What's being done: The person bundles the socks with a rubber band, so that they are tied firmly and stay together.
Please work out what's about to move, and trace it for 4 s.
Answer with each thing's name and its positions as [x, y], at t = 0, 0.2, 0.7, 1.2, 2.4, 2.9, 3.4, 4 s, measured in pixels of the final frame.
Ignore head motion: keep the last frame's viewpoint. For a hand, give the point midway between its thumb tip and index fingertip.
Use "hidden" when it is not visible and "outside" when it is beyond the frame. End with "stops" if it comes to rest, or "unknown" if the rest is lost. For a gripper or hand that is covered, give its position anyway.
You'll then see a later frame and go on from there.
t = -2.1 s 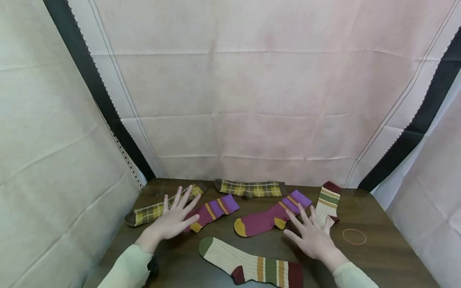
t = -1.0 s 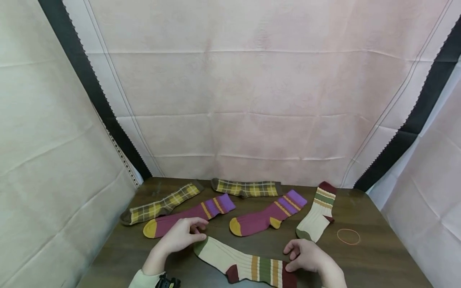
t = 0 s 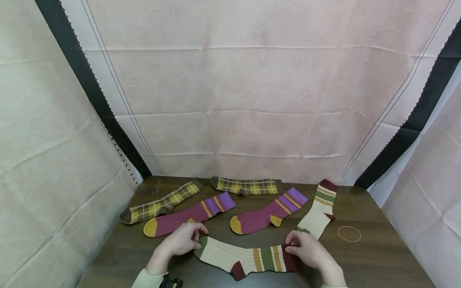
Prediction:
left hand: [202, 241] [202, 239] [202, 239] [203, 239] [285, 226] [296, 228] [298, 228] [297, 223]
right hand: [285, 247] [284, 242] [285, 242] [286, 242] [325, 215] [333, 205] [330, 209] [331, 209]

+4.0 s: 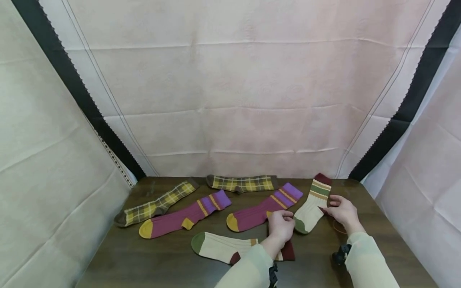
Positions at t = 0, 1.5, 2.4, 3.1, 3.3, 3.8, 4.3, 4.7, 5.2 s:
cream sock with green and orange stripes: [314, 205] [306, 205] [305, 207] [302, 210] [303, 211] [301, 211] [294, 213] [284, 220] [269, 226]
left hand: [293, 218] [290, 218] [286, 221] [281, 216] [281, 218] [276, 214] [264, 212] [251, 216] [231, 216]
right hand: [326, 203] [315, 203] [315, 204] [316, 203] [315, 203] [319, 201] [320, 203] [313, 206] [305, 211]

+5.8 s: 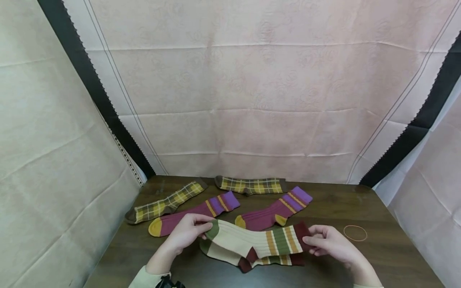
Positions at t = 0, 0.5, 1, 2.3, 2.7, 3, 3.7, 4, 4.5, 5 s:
cream sock with green and orange stripes: [257, 242] [251, 253] stops
left hand: [213, 222] [206, 234] [206, 235] [203, 235] [202, 236] [202, 236] [202, 237] [201, 236] [204, 229] [223, 225]
right hand: [302, 238] [297, 249] [294, 249] [296, 248] [299, 255] [299, 254] [299, 253] [299, 251] [297, 235] [300, 213]

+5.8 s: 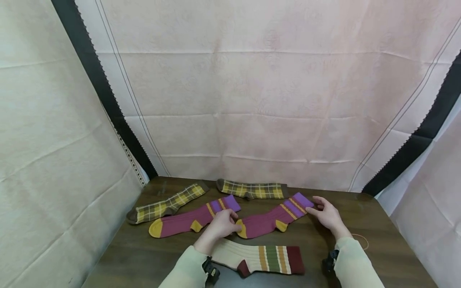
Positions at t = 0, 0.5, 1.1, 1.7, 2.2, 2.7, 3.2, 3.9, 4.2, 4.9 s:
left hand: [238, 224] [237, 228] [237, 228] [237, 228] [237, 228] [237, 229] [236, 222] [229, 213] [228, 210] [224, 208]
right hand: [309, 202] [308, 205] [307, 206] [309, 208] [309, 209] [308, 207] [309, 208] stops

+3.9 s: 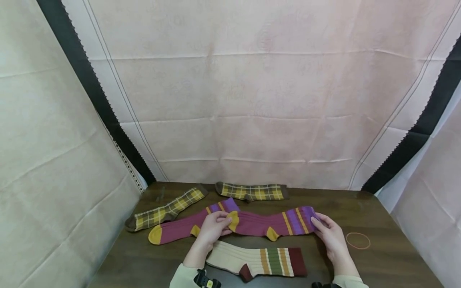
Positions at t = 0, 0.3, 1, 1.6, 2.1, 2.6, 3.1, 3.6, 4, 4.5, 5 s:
magenta and purple sock with yellow toe: [272, 225] [271, 225] [268, 224] [264, 230] [260, 240] [256, 250] [256, 262] [255, 262] [255, 262] [253, 257] [254, 257]
left hand: [229, 217] [228, 214] [224, 211] [214, 215] [208, 223] [202, 229] [203, 237] [202, 239] stops
right hand: [309, 216] [309, 216] [309, 212] [306, 217] [303, 228] [301, 243] [299, 253] [302, 258] stops

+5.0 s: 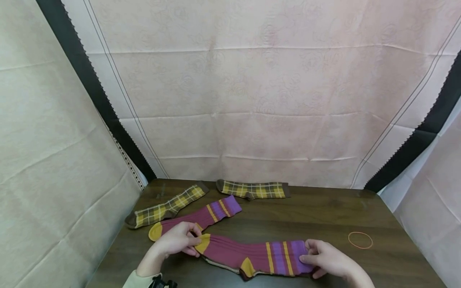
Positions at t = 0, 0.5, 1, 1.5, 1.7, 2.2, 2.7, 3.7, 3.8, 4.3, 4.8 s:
left hand: [201, 238] [201, 242] [200, 243] [200, 244] [200, 244] [201, 245] [196, 230] [153, 223] [154, 225] [154, 229] [153, 231]
right hand: [300, 256] [302, 261] [301, 260] [303, 260] [302, 260] [302, 259] [299, 239] [235, 206] stops

